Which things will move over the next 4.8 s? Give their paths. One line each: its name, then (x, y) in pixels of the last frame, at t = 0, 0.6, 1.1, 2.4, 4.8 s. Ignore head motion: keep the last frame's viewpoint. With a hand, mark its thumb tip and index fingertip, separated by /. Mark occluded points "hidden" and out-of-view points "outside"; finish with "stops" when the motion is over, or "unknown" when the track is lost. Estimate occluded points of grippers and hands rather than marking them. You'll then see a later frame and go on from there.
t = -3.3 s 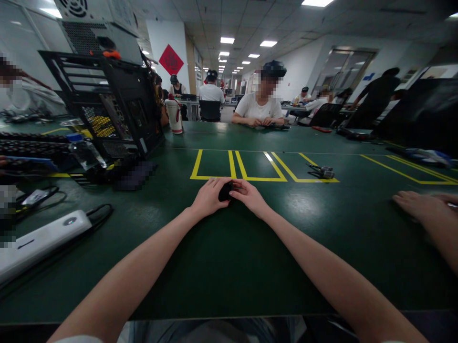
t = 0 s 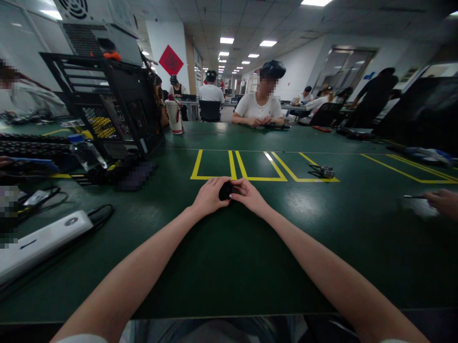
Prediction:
right hand: (231, 195)/(232, 185) (232, 191)/(232, 184) (232, 192)/(231, 183) (232, 195)/(233, 184) (204, 257)/(200, 229)

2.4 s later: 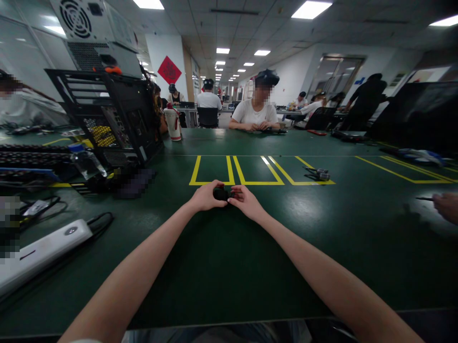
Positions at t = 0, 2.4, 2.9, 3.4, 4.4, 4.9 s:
black computer mouse: (222, 193) hidden hidden (202, 238) (389, 255) (228, 205)
right hand: (230, 201)/(231, 189) (202, 263)/(199, 235) unknown

